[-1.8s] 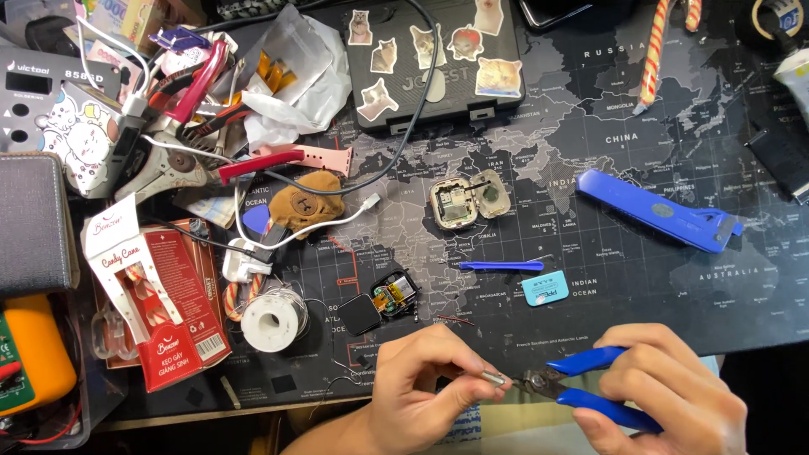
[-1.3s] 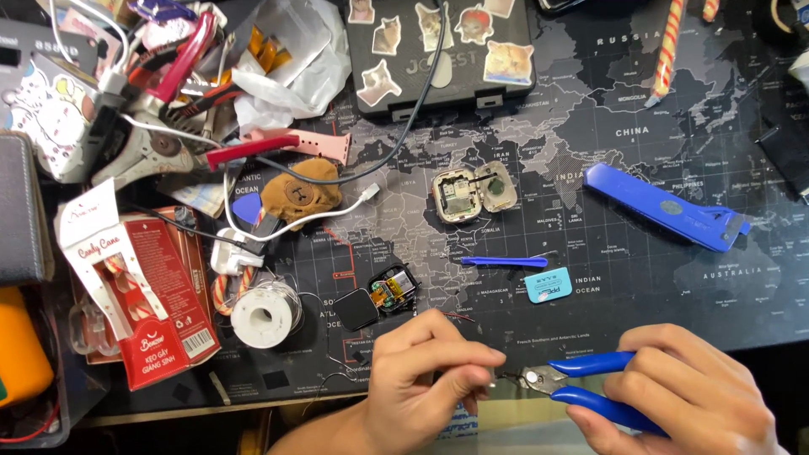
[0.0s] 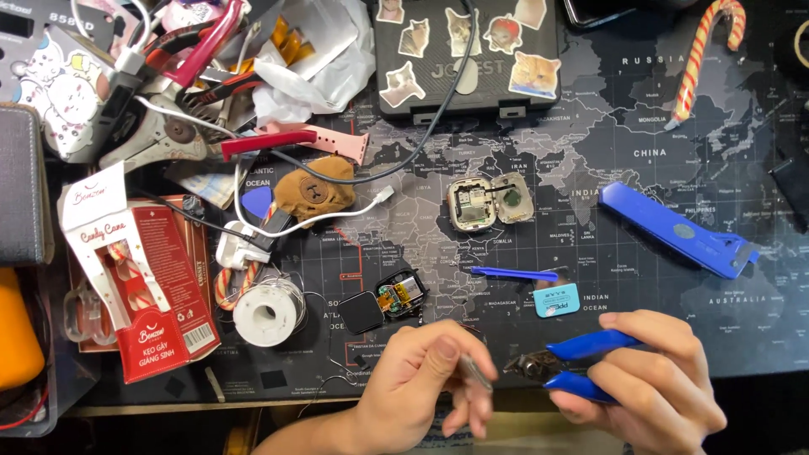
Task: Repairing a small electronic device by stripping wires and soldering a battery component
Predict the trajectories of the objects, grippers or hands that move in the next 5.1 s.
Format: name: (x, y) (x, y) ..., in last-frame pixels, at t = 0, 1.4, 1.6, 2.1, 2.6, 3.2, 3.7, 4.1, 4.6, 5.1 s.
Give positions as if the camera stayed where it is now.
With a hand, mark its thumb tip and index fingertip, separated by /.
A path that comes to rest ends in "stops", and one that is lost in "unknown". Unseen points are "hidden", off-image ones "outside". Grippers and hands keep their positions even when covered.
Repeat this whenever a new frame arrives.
blue-handled flush cutters: (571, 367) (569, 355) (570, 356) (574, 362) (642, 336) (572, 350) (571, 352) (572, 354) stops
small silver battery: (475, 373) (494, 371) (495, 371) (498, 363) stops
left hand: (453, 342)/(490, 371) (483, 355)/(478, 369) (484, 355)/(478, 368) (492, 360)/(492, 357) (488, 357)/(487, 362) (494, 363)/(486, 361) stops
right hand: (559, 390)/(593, 372) (558, 377)/(588, 363) (557, 377)/(590, 362) (564, 383)/(598, 372) (635, 334)/(634, 342) (561, 369)/(593, 361) (556, 371)/(590, 359) (560, 378)/(598, 367) (564, 377)/(595, 365) (570, 379)/(594, 369)

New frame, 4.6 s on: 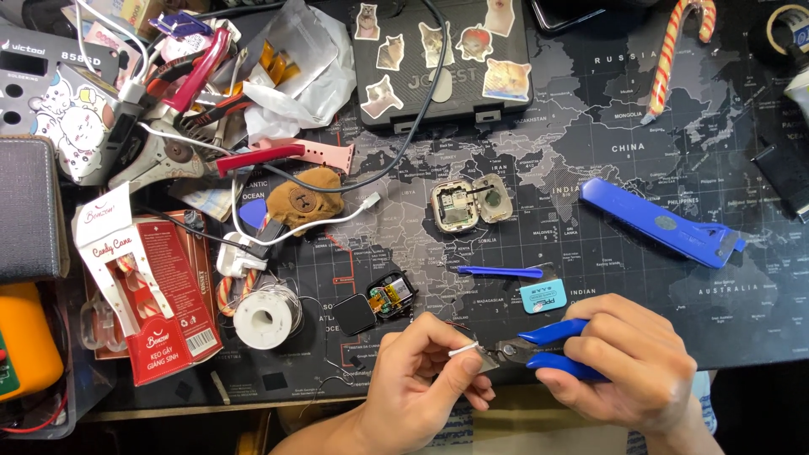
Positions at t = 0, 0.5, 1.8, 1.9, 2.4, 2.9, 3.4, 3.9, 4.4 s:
blue-handled flush cutters: (551, 350) (551, 353) (546, 385) (545, 385) (552, 384) (551, 384) (549, 374) (535, 373) (568, 356)
small silver battery: (477, 356) (476, 358) (486, 372) (486, 372) (493, 378) (491, 376) (488, 376) (489, 374) (482, 365)
left hand: (477, 356)/(471, 356) (476, 358)/(470, 356) (473, 360)/(487, 364) (472, 361)/(488, 364) (475, 365)/(490, 369) (478, 368)/(484, 366) (475, 363)/(479, 361) (473, 362)/(476, 362) (467, 361)/(464, 345)
right hand: (541, 370)/(575, 358) (546, 372)/(574, 362) (547, 351)/(559, 386) (545, 350)/(556, 386) (550, 350)/(570, 392) (550, 435)/(538, 368) (542, 396)/(524, 357) (542, 397)/(519, 356) (583, 372)/(533, 331)

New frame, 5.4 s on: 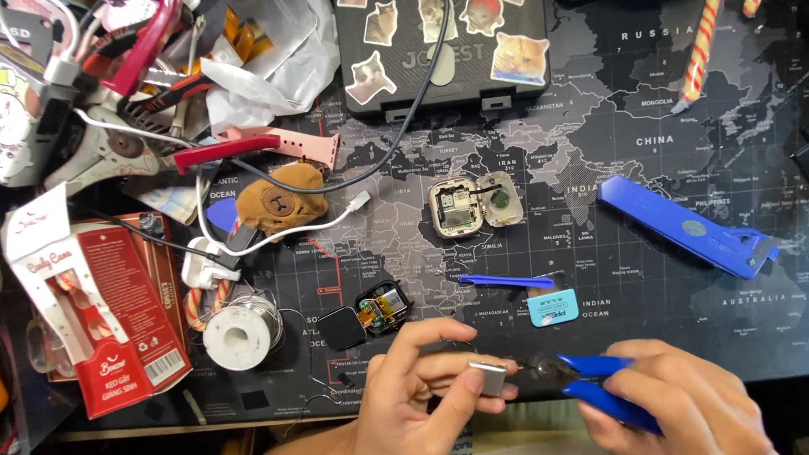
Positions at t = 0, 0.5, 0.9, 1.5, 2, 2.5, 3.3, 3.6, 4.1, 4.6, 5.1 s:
blue-handled flush cutters: (588, 382) (583, 379) (586, 386) (597, 380) (584, 385) (592, 385) (596, 391) (592, 389) (587, 388) (582, 404) (575, 427)
small silver battery: (488, 377) (492, 375) (497, 378) (497, 381) (497, 383) (500, 389) (498, 390) (500, 391) (500, 388) (500, 389) (499, 403)
left hand: (481, 370)/(472, 337) (483, 372)/(476, 340) (490, 383)/(479, 339) (494, 386)/(482, 339) (493, 388)/(480, 339) (491, 392)/(489, 348) (490, 394)/(490, 352) (491, 394)/(490, 352) (492, 394)/(492, 355) (492, 397)/(493, 362) (485, 397)/(495, 382)
right hand: (580, 395)/(607, 371) (559, 393)/(612, 395) (564, 401)/(632, 403) (588, 407)/(629, 387) (563, 408)/(626, 404) (581, 389)/(630, 407) (581, 416)/(618, 401) (580, 415)/(624, 402) (574, 413)/(644, 407) (572, 376)/(625, 436) (577, 390)/(614, 447)

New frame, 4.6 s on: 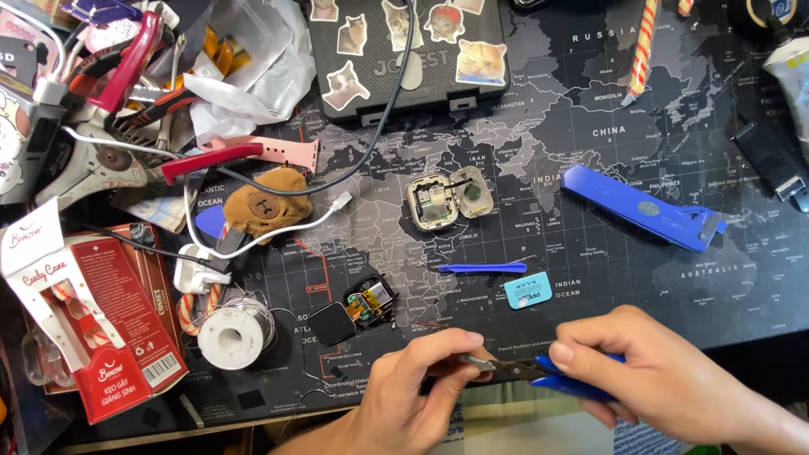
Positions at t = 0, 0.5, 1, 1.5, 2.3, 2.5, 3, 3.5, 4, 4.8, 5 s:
blue-handled flush cutters: (559, 375) (552, 395) (569, 384) (562, 375) (663, 334) (603, 356) (569, 366) stops
left hand: (472, 372)/(470, 338) (466, 373)/(472, 355) (469, 377)/(464, 344) (466, 374)/(466, 343) (472, 375)/(463, 339) (472, 372)/(464, 340) (476, 366)/(469, 336) (479, 363)/(479, 342) stops
right hand: (547, 349)/(599, 401) (551, 360)/(589, 411) (555, 406)/(588, 387) (568, 382)/(585, 397) (672, 342)/(642, 350) (614, 375)/(614, 361) (557, 394)/(583, 376) (552, 391)/(590, 375) (555, 391)/(599, 376) (562, 392)/(601, 373) (563, 390)/(605, 372)

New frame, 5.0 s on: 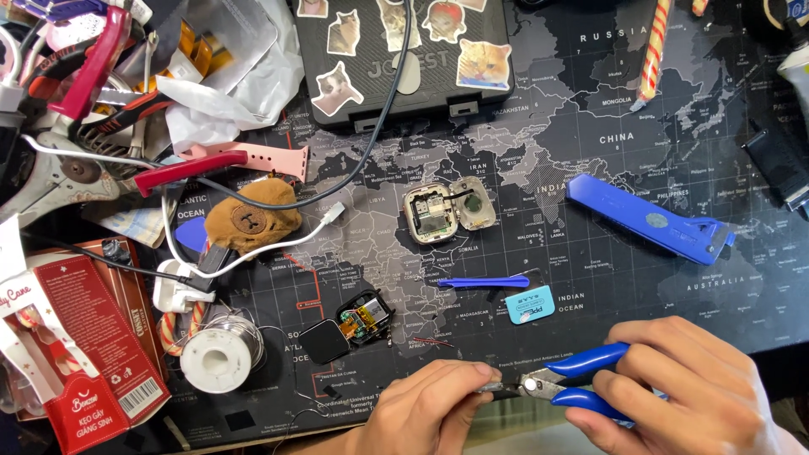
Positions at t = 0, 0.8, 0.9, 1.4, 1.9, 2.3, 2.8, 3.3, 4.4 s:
blue-handled flush cutters: (576, 383) (578, 384) (579, 386) (573, 395) (610, 387) (586, 394) (582, 398) (577, 406) (580, 412)
small silver battery: (489, 387) (489, 387) (488, 387) (491, 397) (498, 402) (497, 401) (496, 399) (495, 397) (491, 405)
left hand: (483, 390)/(485, 366) (483, 391)/(485, 368) (484, 391)/(485, 369) (483, 395)/(491, 373) (482, 395)/(496, 389) (470, 407)/(499, 400) (470, 413)/(497, 399) (481, 394)/(487, 385) (487, 403)/(492, 390)
right hand: (569, 412)/(611, 392) (563, 412)/(612, 394) (560, 412)/(615, 398) (569, 380)/(624, 407) (613, 376)/(643, 412) (578, 424)/(609, 404) (562, 423)/(627, 421) (545, 429)/(611, 421) (549, 451)/(596, 407)

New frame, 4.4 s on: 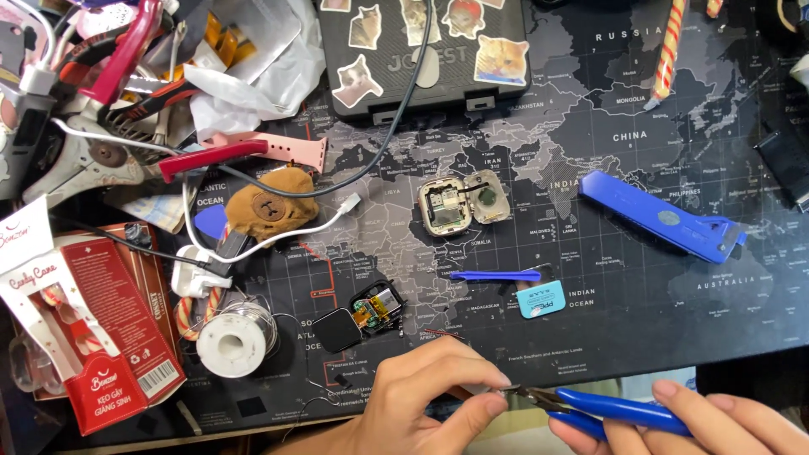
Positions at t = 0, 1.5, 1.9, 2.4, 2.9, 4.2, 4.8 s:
blue-handled flush cutters: (589, 408) (587, 353) (588, 346) (579, 369) (582, 383) (576, 389) (605, 382)
small silver battery: (503, 396) (484, 376) (485, 367) (481, 374) (476, 385) (475, 391) (466, 399)
left hand: (500, 394)/(504, 381) (482, 374)/(485, 385) (492, 383)/(493, 388) (502, 373)/(488, 365) (502, 390)/(477, 363) (500, 399)/(468, 369) (498, 401)/(460, 394)
right hand: (557, 447)/(606, 403) (571, 370)/(601, 359) (530, 372)/(518, 373) (571, 409)/(597, 367) (551, 407)/(600, 386) (551, 408)/(614, 404) (576, 400)/(632, 389)

